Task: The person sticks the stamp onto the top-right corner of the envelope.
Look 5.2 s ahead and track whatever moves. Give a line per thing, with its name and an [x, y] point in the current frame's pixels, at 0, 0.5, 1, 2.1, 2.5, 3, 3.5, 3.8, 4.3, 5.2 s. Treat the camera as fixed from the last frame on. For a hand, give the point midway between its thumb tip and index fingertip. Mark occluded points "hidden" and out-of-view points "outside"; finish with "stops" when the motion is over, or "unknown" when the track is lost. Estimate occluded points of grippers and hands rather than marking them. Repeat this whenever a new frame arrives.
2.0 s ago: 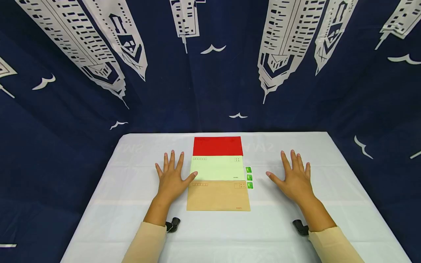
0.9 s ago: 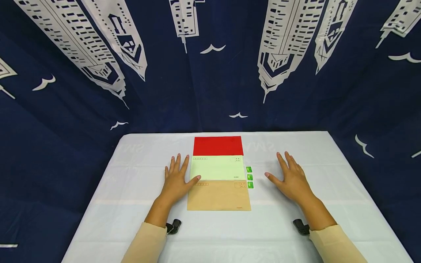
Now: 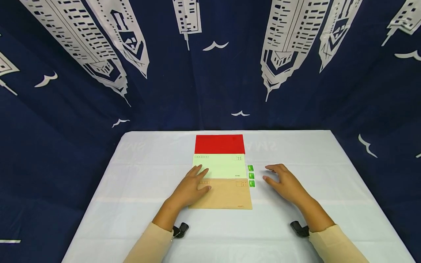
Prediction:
green postage stamp: [252, 183] [252, 183] [252, 183] [251, 182] [252, 183] [253, 182] [250, 181] [247, 182] [244, 182] [240, 182]
left hand: [214, 178] [218, 184] [220, 190] unknown
right hand: [269, 172] [264, 180] [260, 183] [258, 183] [259, 182] [260, 181] [258, 181] [256, 180] [252, 181] [247, 181]

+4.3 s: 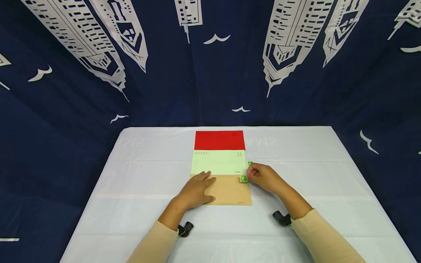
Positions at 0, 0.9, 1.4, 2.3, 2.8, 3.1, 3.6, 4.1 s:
right hand: [253, 178] [247, 178] [246, 178] [246, 178] [246, 178] [245, 178] [244, 180] [244, 181]

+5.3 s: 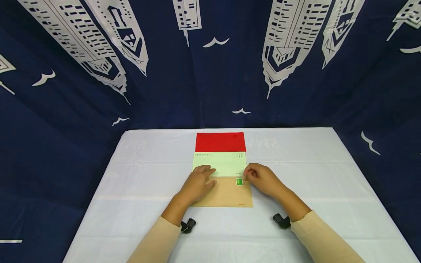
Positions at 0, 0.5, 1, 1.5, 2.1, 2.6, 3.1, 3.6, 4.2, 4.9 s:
left hand: [220, 176] [220, 168] stops
right hand: [250, 175] [254, 171] [259, 170] [260, 172] [260, 173] [259, 174] [260, 173] [260, 172] [259, 170] [257, 166]

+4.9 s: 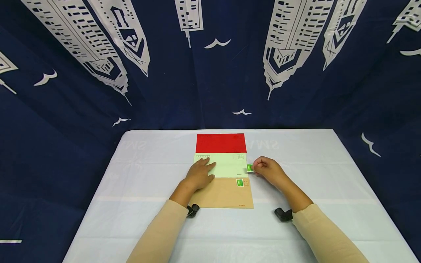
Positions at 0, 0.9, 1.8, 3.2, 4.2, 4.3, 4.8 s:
green postage stamp: [250, 168] [247, 164] [245, 158] [238, 156] stops
right hand: [258, 167] [255, 162] [252, 156] [246, 154] stops

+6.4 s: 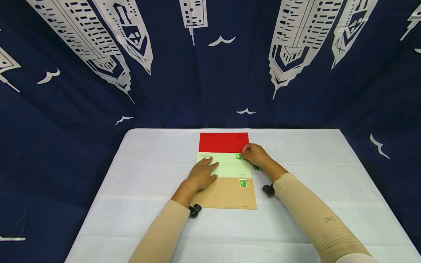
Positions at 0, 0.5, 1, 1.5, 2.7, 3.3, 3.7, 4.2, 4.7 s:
right hand: [247, 154] [247, 155] [247, 155] [247, 155] [245, 157] [247, 153] [250, 151] [255, 150] [259, 155]

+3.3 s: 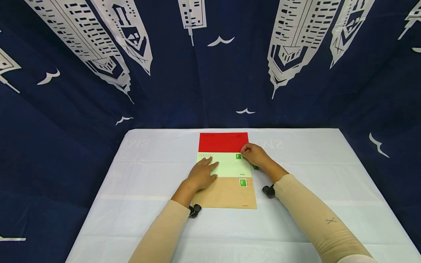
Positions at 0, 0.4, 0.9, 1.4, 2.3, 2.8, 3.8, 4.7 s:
right hand: [246, 152] [249, 150] [254, 149] [258, 155] [260, 165] [261, 166] stops

